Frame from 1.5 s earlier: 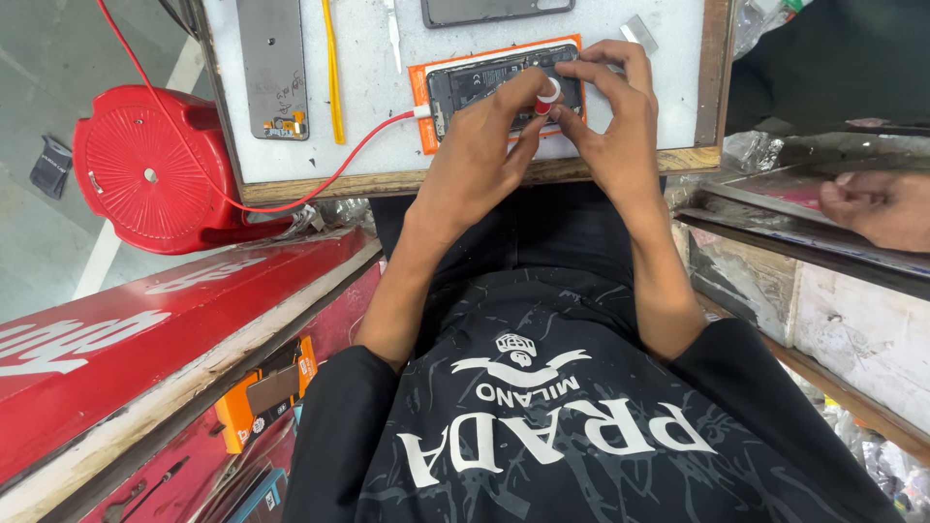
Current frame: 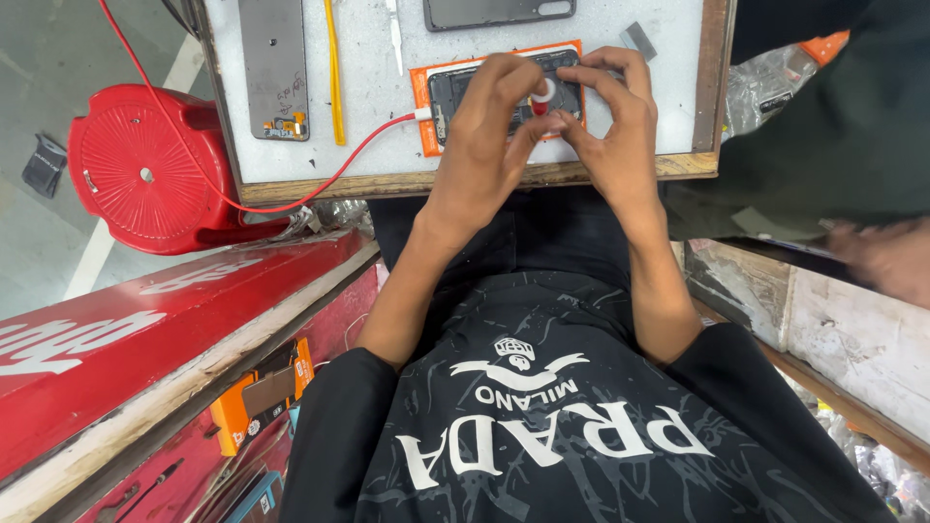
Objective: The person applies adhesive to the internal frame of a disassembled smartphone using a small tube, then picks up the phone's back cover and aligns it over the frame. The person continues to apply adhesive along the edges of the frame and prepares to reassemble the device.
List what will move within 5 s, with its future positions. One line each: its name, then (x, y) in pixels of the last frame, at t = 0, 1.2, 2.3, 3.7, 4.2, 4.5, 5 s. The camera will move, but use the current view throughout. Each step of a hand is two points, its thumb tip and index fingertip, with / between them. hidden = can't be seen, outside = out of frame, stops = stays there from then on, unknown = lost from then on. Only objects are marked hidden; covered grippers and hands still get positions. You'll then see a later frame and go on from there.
red and white screwdriver: (541, 99) (549, 101) (560, 106) (502, 62) (494, 44) (489, 34) (482, 16)
left hand: (556, 120)/(542, 72) (563, 122)/(545, 80) (548, 130)/(555, 96) (510, 76)/(475, 38) outside outside (506, 42)/outside

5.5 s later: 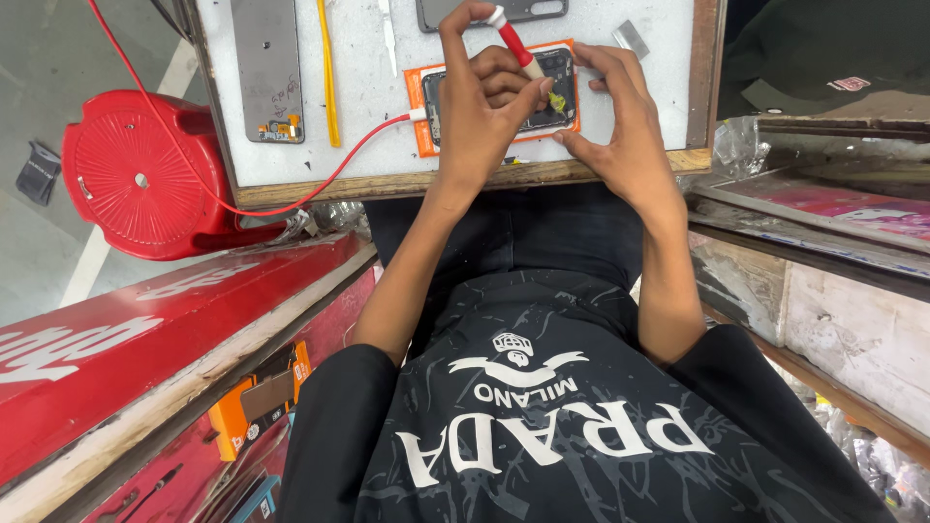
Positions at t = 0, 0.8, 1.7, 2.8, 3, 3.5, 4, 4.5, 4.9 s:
red and white screwdriver: (525, 55) (537, 69) (588, 95) (605, 104) (596, 98) (592, 82) (561, 17) outside outside
left hand: (546, 83)/(490, 14) (555, 92)/(511, 27) (574, 123)/(594, 85) (584, 134)/(604, 98) (572, 122)/(603, 78) (576, 127)/(594, 76) outside outside (529, 9)/outside
right hand: (553, 139)/(573, 47) (555, 136)/(575, 48) (567, 131)/(577, 63) (570, 137)/(569, 60) (564, 132)/(568, 59) (565, 134)/(566, 63) (563, 120)/(567, 65) (563, 122)/(569, 68) (572, 103)/(582, 64)

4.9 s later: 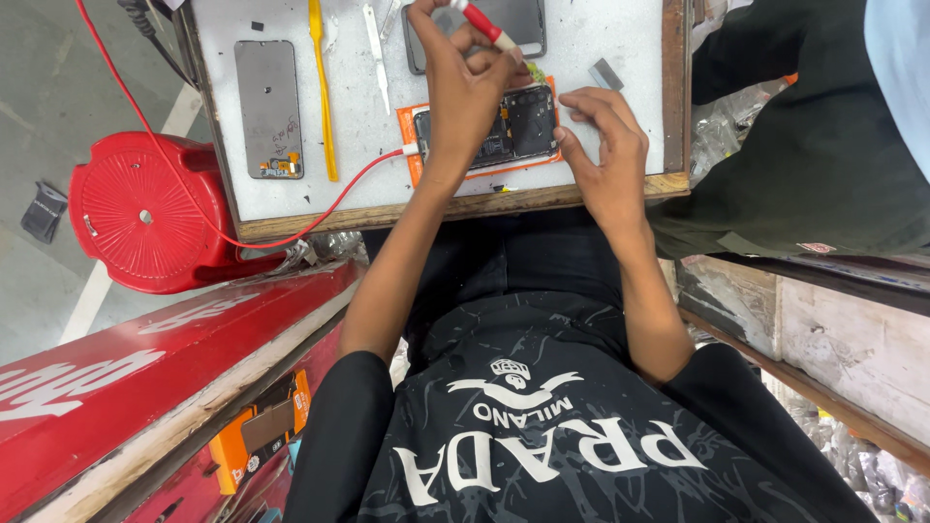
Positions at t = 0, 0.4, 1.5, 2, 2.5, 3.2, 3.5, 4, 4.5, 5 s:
red and white screwdriver: (496, 36) (493, 40) (490, 40) (493, 45) (496, 48) (498, 50) (499, 49) (533, 52) (539, 58) (541, 60)
left hand: (510, 46)/outside (511, 56)/(456, 2) (512, 60)/(445, 1) (517, 66)/(447, 8) (517, 65)/(446, 9) (519, 69)/(451, 11) (520, 68)/(450, 11) (538, 75)/(510, 23) (540, 82)/(519, 28) (542, 83)/(523, 32)
right hand: (555, 132)/(562, 95) (556, 137)/(561, 101) (545, 93)/(555, 88) (538, 92)/(554, 88) (540, 96)/(556, 90) (541, 97)/(557, 91) (537, 100)/(557, 83) (542, 132)/(564, 84) stops

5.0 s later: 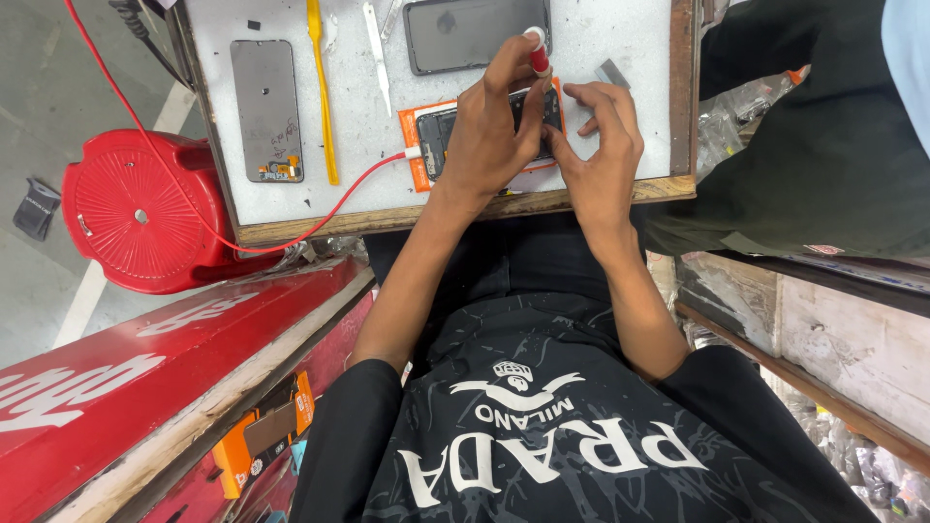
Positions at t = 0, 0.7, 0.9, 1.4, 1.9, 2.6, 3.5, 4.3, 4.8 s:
red and white screwdriver: (541, 62) (540, 65) (541, 71) (544, 71) (567, 79) (576, 93) (576, 84) (575, 79) (539, 66)
left hand: (542, 85)/(523, 35) (543, 89)/(520, 39) (546, 93)/(518, 42) (550, 93)/(530, 39) (562, 104)/(571, 57) (569, 116)/(578, 77) (568, 106)/(591, 49) (574, 106)/(584, 50) (529, 85)/(517, 43)

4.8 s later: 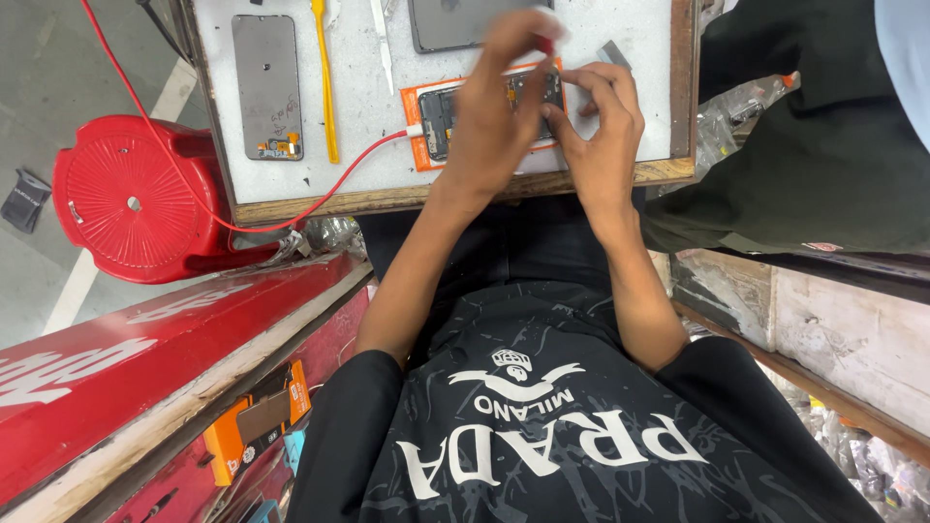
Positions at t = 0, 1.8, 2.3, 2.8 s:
dark gray phone back cover: (472, 19) (485, 15) outside outside
left hand: (535, 65)/(525, 20) (477, 167)/(465, 95) (476, 164)/(463, 95) (418, 108)/(411, 79)
right hand: (548, 111)/(563, 71) (535, 29)/(569, 3) outside outside

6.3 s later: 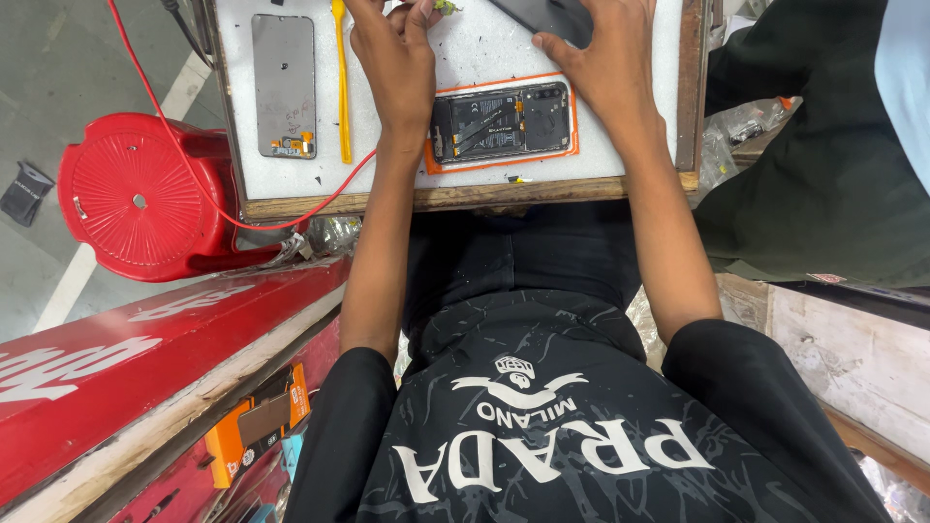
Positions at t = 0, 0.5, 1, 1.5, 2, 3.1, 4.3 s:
red and white screwdriver: (421, 3) (415, 5) (467, 75) (485, 74) (493, 77) (554, 80) (570, 74)
left hand: outside (434, 4)/outside (491, 79)/(438, 20) (505, 80)/(458, 22) (511, 87)/(469, 23) (542, 109)/(573, 52) (523, 141)/(568, 59)

